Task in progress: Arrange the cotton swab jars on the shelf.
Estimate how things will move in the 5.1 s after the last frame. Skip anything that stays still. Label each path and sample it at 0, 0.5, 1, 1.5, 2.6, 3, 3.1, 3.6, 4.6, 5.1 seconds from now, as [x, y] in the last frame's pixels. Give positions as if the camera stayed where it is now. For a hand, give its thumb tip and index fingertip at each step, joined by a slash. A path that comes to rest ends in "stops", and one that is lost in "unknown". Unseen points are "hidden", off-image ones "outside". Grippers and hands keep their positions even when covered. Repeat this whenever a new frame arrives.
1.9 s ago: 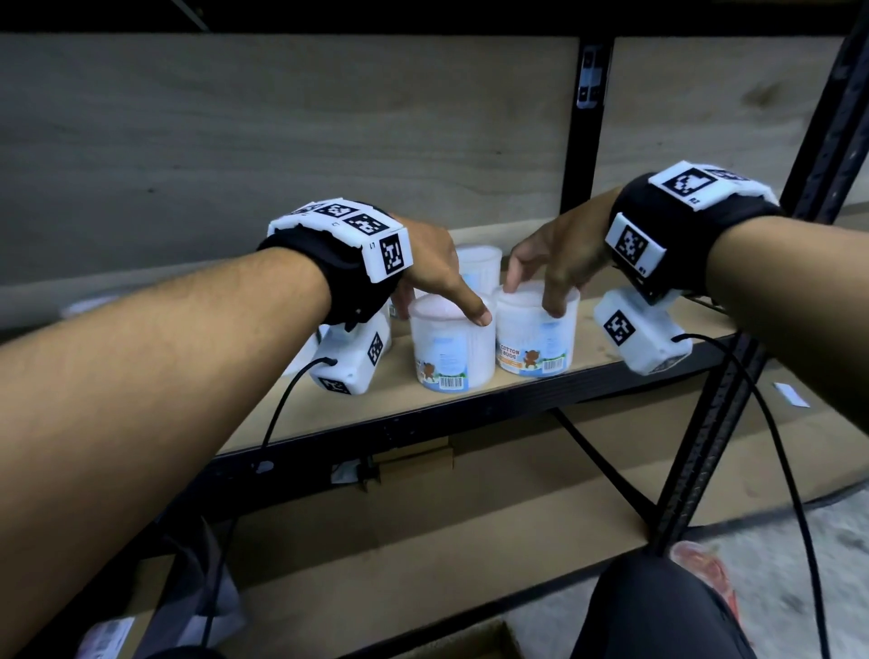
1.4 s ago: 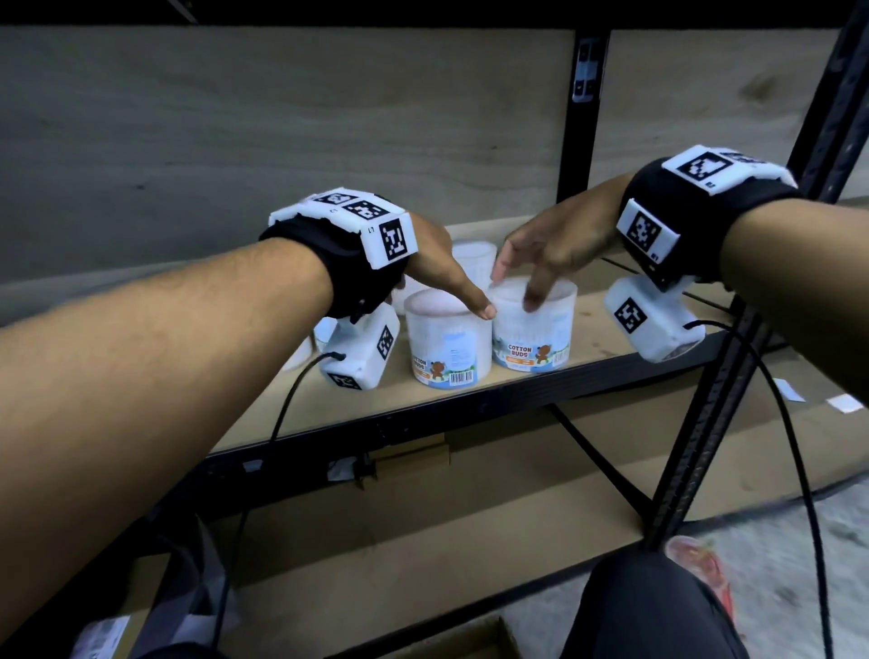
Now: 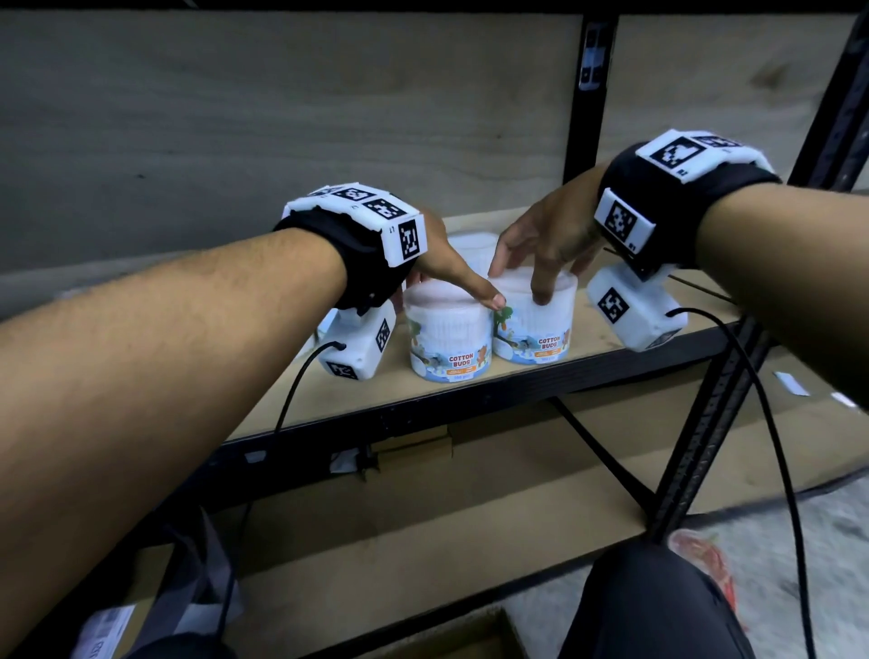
cotton swab jar: [534, 318] [536, 319] [536, 319] [474, 335] stops
cotton swab jar: [449, 333] [451, 332] [451, 333] [433, 341] stops
cotton swab jar: hidden hidden hidden [337, 307] [341, 308] [341, 311] [341, 311] [339, 326] [347, 348] [346, 348]
cotton swab jar: hidden hidden hidden hidden [266, 323] [266, 324] [266, 324] [257, 344] [246, 368] [248, 366]
left hand: [505, 304]/[428, 287] [508, 306]/[429, 290] [511, 299]/[429, 285] [410, 267]/[354, 252] [287, 309]/[293, 260] [287, 314]/[292, 267] [286, 313]/[292, 268] [276, 334]/[293, 291] [272, 371]/[298, 289] [244, 347]/[303, 298]
right hand: [539, 301]/[497, 278] [544, 300]/[497, 279] [542, 301]/[497, 280] [440, 263]/[429, 249] [304, 294]/[308, 253] [323, 295]/[319, 268] [324, 296]/[319, 271] [328, 307]/[316, 284] [311, 309]/[341, 268] [301, 327]/[362, 293]

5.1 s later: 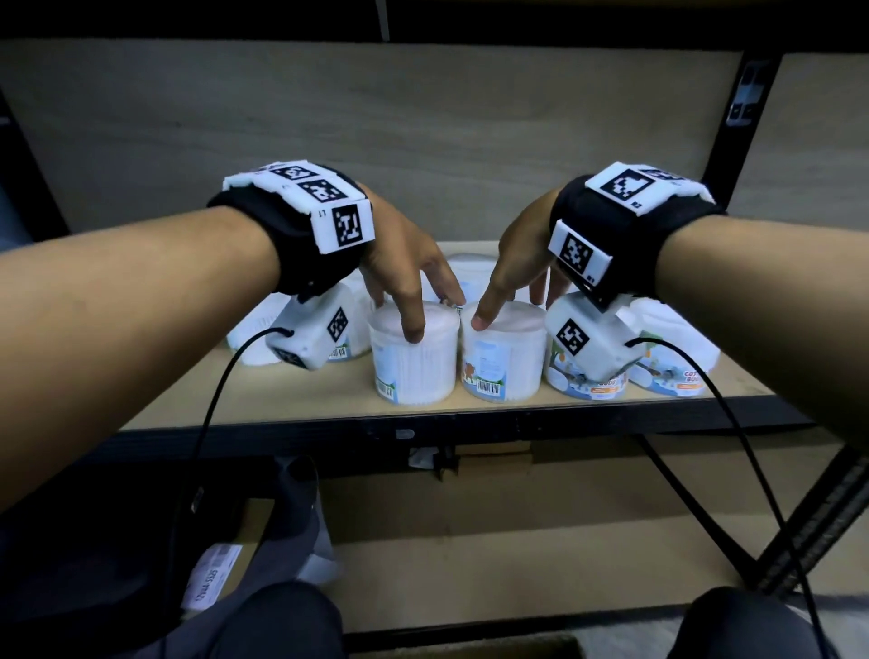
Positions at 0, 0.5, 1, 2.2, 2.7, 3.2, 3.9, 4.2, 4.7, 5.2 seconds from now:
cotton swab jar: [352, 326] [352, 326] [352, 326] [352, 326] [352, 326] [352, 326] [352, 326] [352, 326] [352, 326] [326, 317]
cotton swab jar: [255, 336] [255, 336] [255, 336] [255, 336] [255, 336] [255, 336] [255, 336] [255, 336] [255, 336] [242, 322]
left hand: [421, 336]/[462, 301] [429, 345]/[451, 325] [476, 342]/[414, 322] [429, 341]/[457, 309] [451, 344]/[438, 321] [467, 337]/[411, 312] [469, 336]/[409, 309] [453, 313]/[398, 306] [335, 283]/[315, 263] [281, 299]/[281, 249]
right hand: [470, 326]/[516, 303] [483, 341]/[503, 312] [525, 335]/[481, 306] [481, 336]/[486, 301] [503, 342]/[481, 308] [508, 343]/[480, 310] [512, 345]/[481, 313] [464, 316]/[462, 292] [367, 290]/[381, 270] [282, 284]/[309, 231]

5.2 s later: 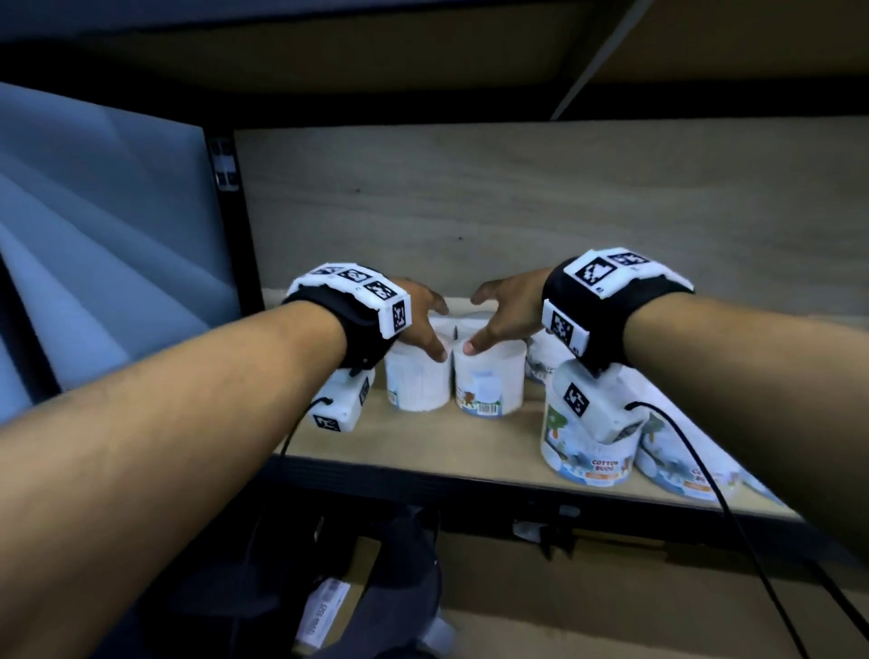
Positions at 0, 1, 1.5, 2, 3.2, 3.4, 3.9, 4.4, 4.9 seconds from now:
cotton swab jar: [490, 374] [492, 377] [491, 395] [497, 414] stops
cotton swab jar: [418, 371] [416, 373] [407, 394] [405, 411] stops
left hand: [448, 351]/[445, 303] [439, 365]/[444, 330] [430, 390]/[439, 355] [428, 406]/[442, 367] [406, 401]/[448, 369] [413, 404]/[437, 371] [450, 398]/[420, 377] [414, 399]/[455, 324] [395, 403]/[442, 364]
right hand: [458, 340]/[478, 290] [473, 360]/[464, 340] [471, 377]/[456, 356] [476, 402]/[463, 379] [470, 402]/[490, 374] [478, 410]/[482, 375] [517, 404]/[464, 374] [460, 384]/[463, 347] [485, 405]/[478, 376]

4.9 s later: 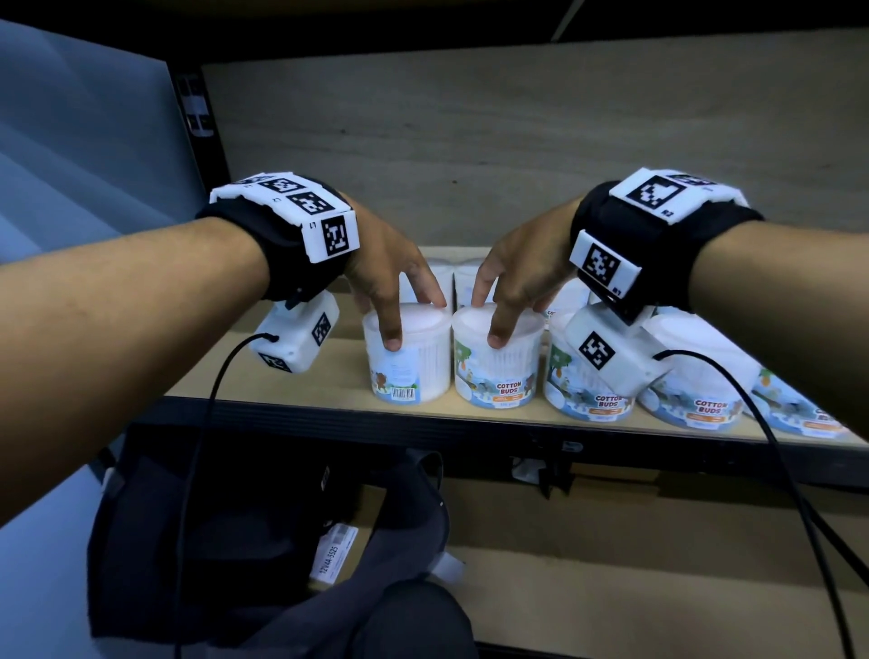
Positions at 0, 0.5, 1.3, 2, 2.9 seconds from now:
cotton swab jar: [409, 355] [408, 354] [411, 354] [411, 353] [423, 379]
left hand: [396, 348]/[442, 309] [419, 352]/[425, 321] [447, 342]/[411, 319] [465, 327]/[419, 307] [688, 260]/[671, 241]
right hand: [489, 347]/[480, 320] [489, 346]/[480, 320] [470, 344]/[497, 322] [475, 319]/[500, 300] [771, 270]/[775, 257]

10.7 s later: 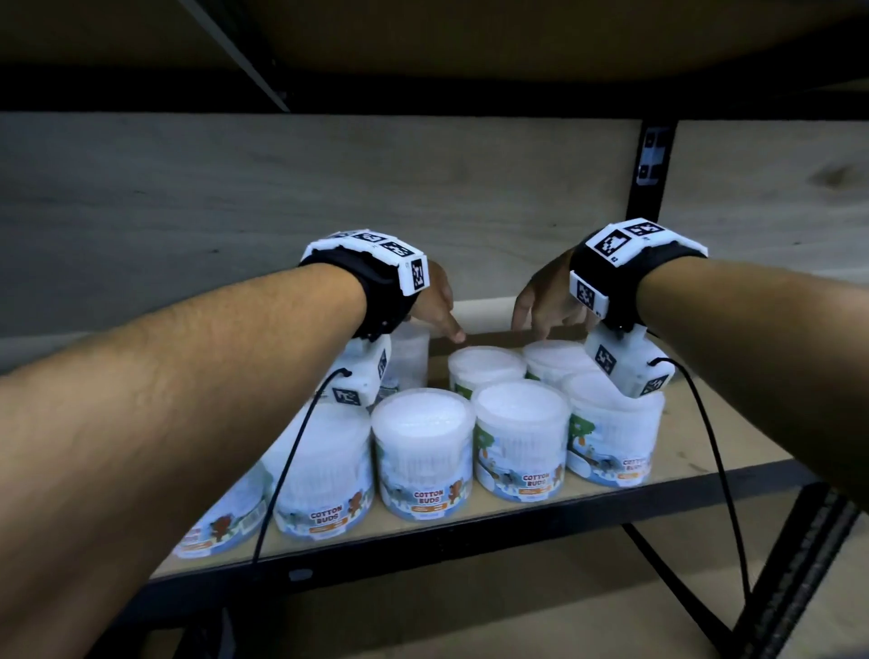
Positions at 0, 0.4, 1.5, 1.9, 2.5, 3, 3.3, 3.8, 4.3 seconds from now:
cotton swab jar: [406, 356] [406, 356] hidden hidden [399, 366] [402, 369] [404, 372] [411, 377] [416, 378]
left hand: [467, 335]/[450, 309] [375, 307]/[364, 276] [352, 353]/[361, 329] unknown

